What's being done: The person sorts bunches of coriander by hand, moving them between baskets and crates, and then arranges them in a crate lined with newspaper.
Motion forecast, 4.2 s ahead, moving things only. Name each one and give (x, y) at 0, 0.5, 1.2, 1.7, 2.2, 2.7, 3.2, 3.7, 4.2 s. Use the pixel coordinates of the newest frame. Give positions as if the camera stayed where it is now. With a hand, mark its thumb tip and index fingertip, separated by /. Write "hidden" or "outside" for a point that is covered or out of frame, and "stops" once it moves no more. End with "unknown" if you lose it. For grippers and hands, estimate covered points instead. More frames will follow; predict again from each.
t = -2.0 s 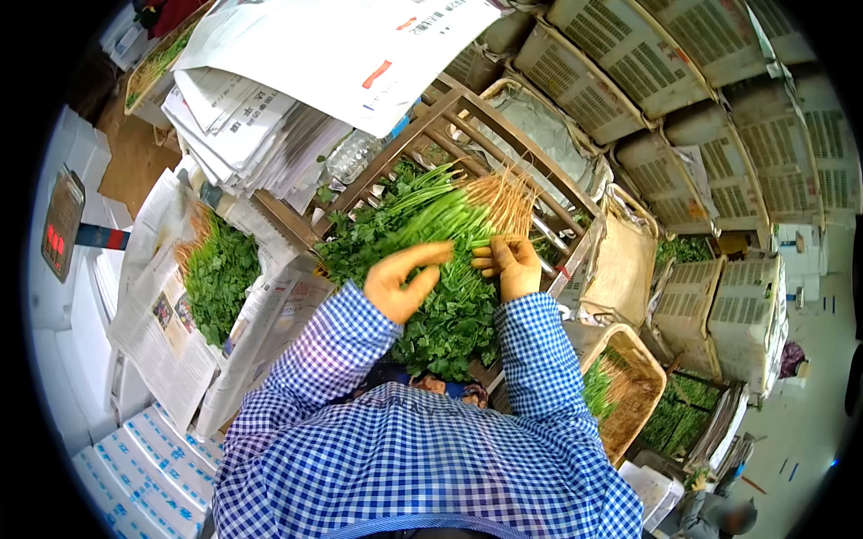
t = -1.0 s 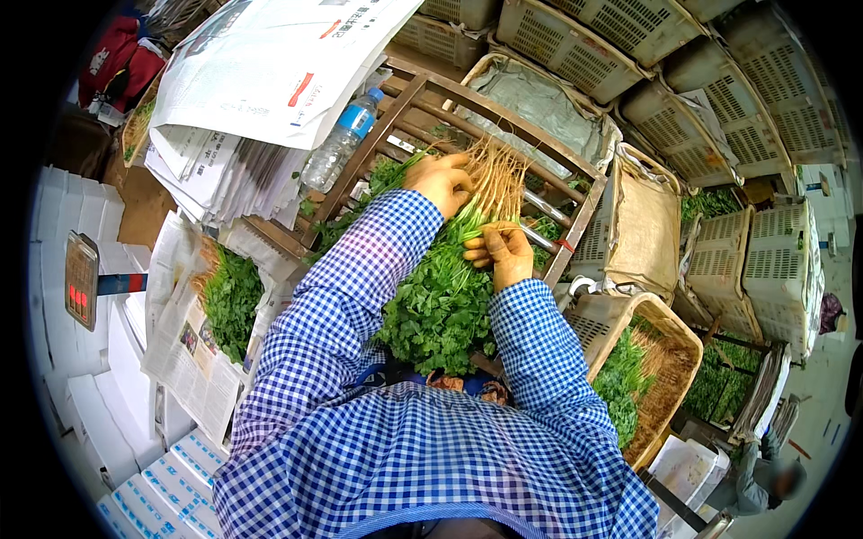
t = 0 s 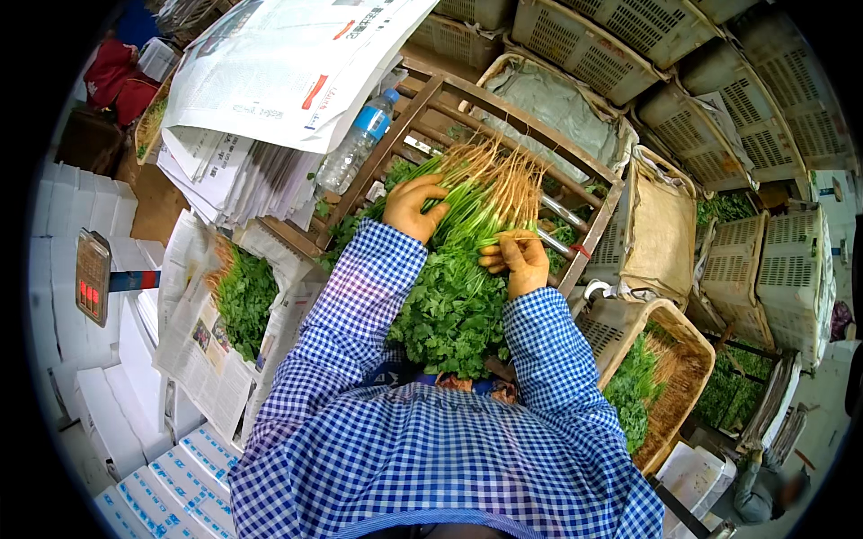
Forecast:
bunch of coriander: (461, 256) (469, 257) (473, 255) (456, 231) (459, 253) (466, 263) (466, 262) (474, 263) (474, 268)
coriander sprig: hidden hidden hidden (486, 248) (446, 272) (609, 328) hidden hidden hidden
left hand: (443, 207)/(440, 193) (476, 210)/(474, 206) (477, 221)/(462, 223) (475, 259)/(469, 250) (492, 238)/(504, 235) (488, 230)/(503, 235) (464, 252)/(436, 186) (470, 268)/(429, 198) (478, 259)/(441, 190)
right hand: (507, 235)/(502, 235) (515, 239)/(510, 240) (516, 239)/(512, 240) (481, 242)/(488, 237) (457, 277)/(460, 271) (655, 337)/(660, 329) (473, 270)/(513, 258) (474, 278)/(492, 263) (485, 270)/(495, 262)

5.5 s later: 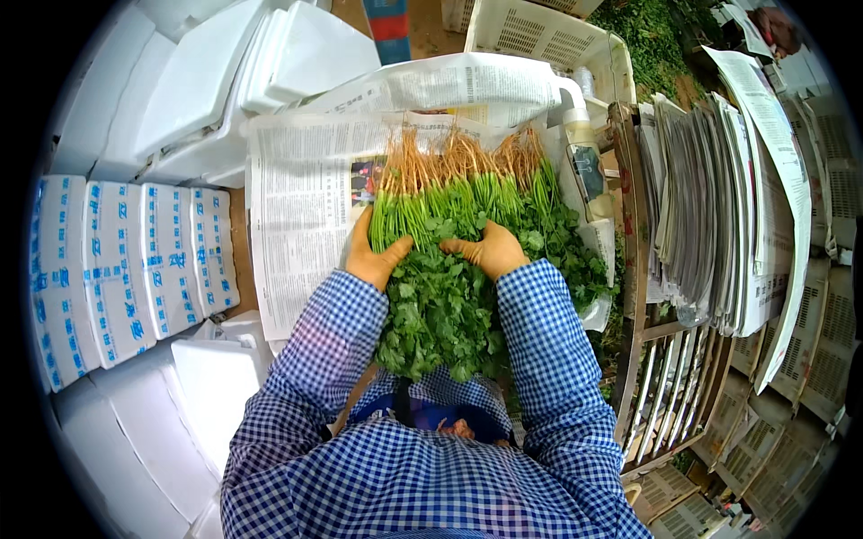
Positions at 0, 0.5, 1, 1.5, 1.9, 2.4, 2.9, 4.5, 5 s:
bunch of coriander: (431, 256) (428, 259) (429, 261) (445, 239) (448, 218) hidden hidden hidden hidden
left hand: (407, 239)/(367, 205) (387, 240)/(346, 184) (445, 270)/(466, 225) (461, 301)/(487, 248) (434, 256)/(480, 231) (605, 428)/(629, 429) (608, 453)/(625, 457) (605, 452)/(618, 454) (604, 452)/(616, 452)
right hand: (440, 247)/(480, 224) (486, 252)/(525, 207) (398, 367)/(395, 326) (495, 308)/(505, 292) (512, 329)/(530, 298) (554, 505)/(563, 504) (554, 489)/(557, 493) (561, 467)/(555, 475) (559, 465)/(552, 474)

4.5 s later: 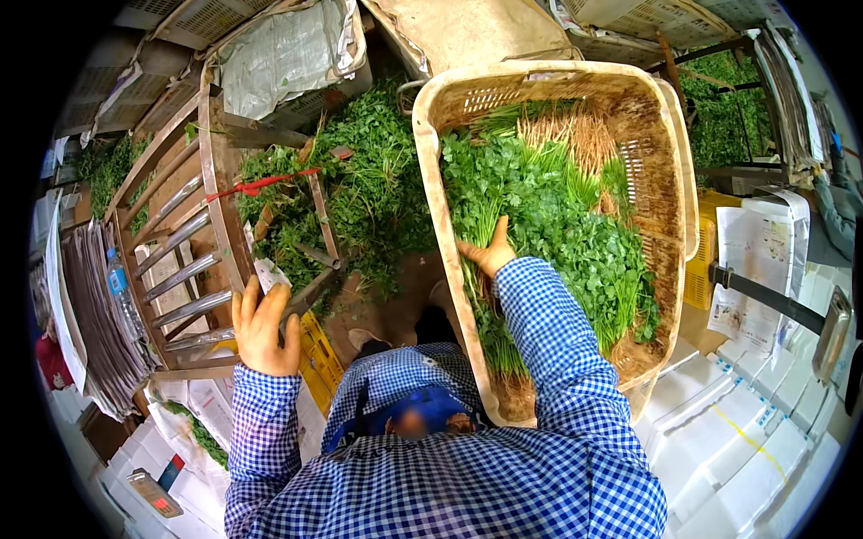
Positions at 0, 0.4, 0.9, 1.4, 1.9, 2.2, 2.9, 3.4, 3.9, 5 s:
bunch of coriander: (483, 209) (484, 215) (507, 197) (553, 182) (646, 211) (720, 259) hidden (151, 342) (172, 325) (172, 369)
left hand: (285, 316)/(284, 286) (283, 321)/(283, 290) (280, 321)/(283, 294) (281, 321)/(280, 293) (292, 318)/(286, 289) (303, 319)/(292, 290) (197, 337)/(171, 325) (202, 360)/(168, 337) (211, 330)/(197, 309) (194, 336)/(193, 317)
right hand: (459, 243)/(510, 217) (456, 246)/(507, 225) (531, 224)/(520, 226) (599, 229)/(566, 225) (681, 316)/(636, 277) (720, 447)/(643, 351) (143, 426)/(111, 317) (221, 326)/(214, 264) (250, 288)/(198, 260) (211, 314)/(204, 261)

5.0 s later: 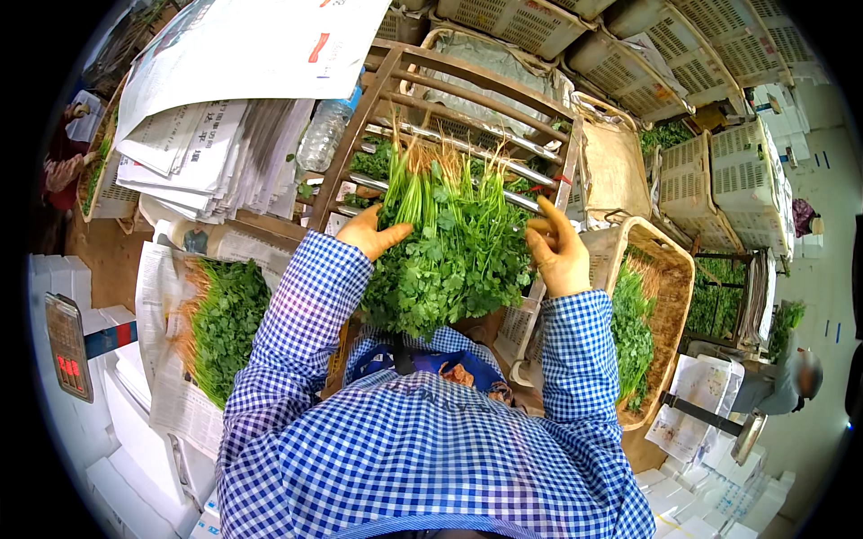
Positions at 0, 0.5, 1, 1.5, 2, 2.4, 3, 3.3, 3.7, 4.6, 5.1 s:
bunch of coriander: (445, 236) (435, 233) (465, 217) (477, 223) (483, 218) (472, 228) (484, 238) (484, 238) (462, 231) (451, 228) (437, 230)
coriander sprig: hidden hidden hidden (507, 190) (506, 213) (542, 251) (679, 298) hidden hidden hidden hidden
left hand: (408, 226)/(380, 209) (381, 216)/(354, 177) (469, 244)/(466, 211) (459, 243)/(457, 214) (487, 197)/(508, 176) (473, 210)/(495, 203) unknown
right hand: (521, 232)/(538, 200) (472, 207)/(486, 186) (499, 187)/(488, 190) (512, 182)/(506, 185) (523, 192)/(513, 190) (570, 244)/(560, 247) (718, 252)/(720, 242) (560, 222)/(561, 234) (508, 238)/(530, 229) (553, 265)/(543, 267) (476, 183)/(488, 177)

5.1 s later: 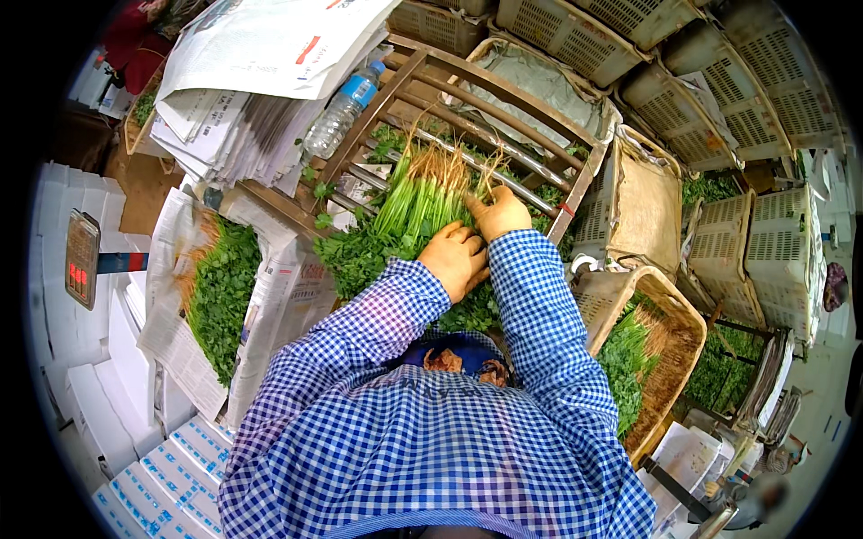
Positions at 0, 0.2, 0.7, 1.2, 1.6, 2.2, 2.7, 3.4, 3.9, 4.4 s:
bunch of coriander: (411, 236) (416, 235) (445, 245) (446, 242) (440, 246) (450, 237) (433, 238) (415, 238) (425, 232) (429, 232)
coriander sprig: hidden (501, 206) (501, 230) (491, 249) (570, 327) hidden hidden hidden hidden hidden
left hand: (484, 271)/(486, 248) (485, 273)/(492, 251) (461, 212)/(495, 199) (479, 222)/(499, 205) (480, 233)/(494, 220) (426, 193)/(420, 155) (409, 211)/(400, 180) (417, 220)/(411, 187) (433, 202)/(432, 192) (430, 207)/(431, 203)
right hand: (478, 198)/(495, 195) (494, 206)/(494, 207) (495, 221)/(490, 217) (488, 243)/(486, 236) (641, 336)/(630, 332) (497, 205)/(509, 207) (476, 187)/(489, 193) (433, 196)/(468, 184) (454, 201)/(472, 184) (455, 207)/(464, 191)

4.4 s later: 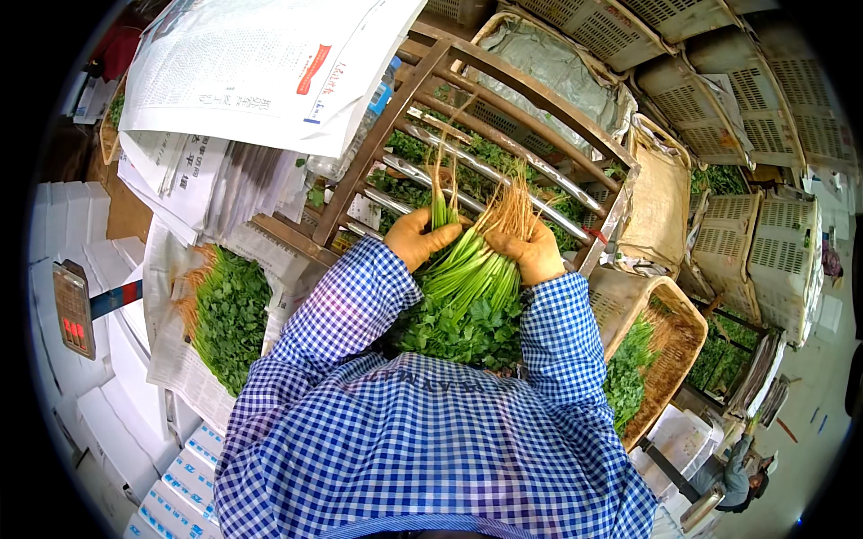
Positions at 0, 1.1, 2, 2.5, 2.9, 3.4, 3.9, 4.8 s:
bunch of coriander: (472, 280) (474, 288) (503, 323) (574, 258) (599, 260) (566, 373) (273, 425) (253, 270)
left hand: (461, 233)/(459, 222) (468, 240)/(464, 242) (484, 296)/(494, 267) (370, 267)/(375, 248) (403, 292)/(405, 268) (569, 414)/(571, 327) (296, 466)/(239, 360) (226, 273)/(225, 269)
right hand: (490, 235)/(495, 211) (497, 240)/(496, 228) (535, 275)/(526, 263) (690, 250)/(688, 251) (687, 239)/(692, 223) (640, 348)/(637, 318) (242, 400)/(238, 369) (215, 240)/(220, 231)

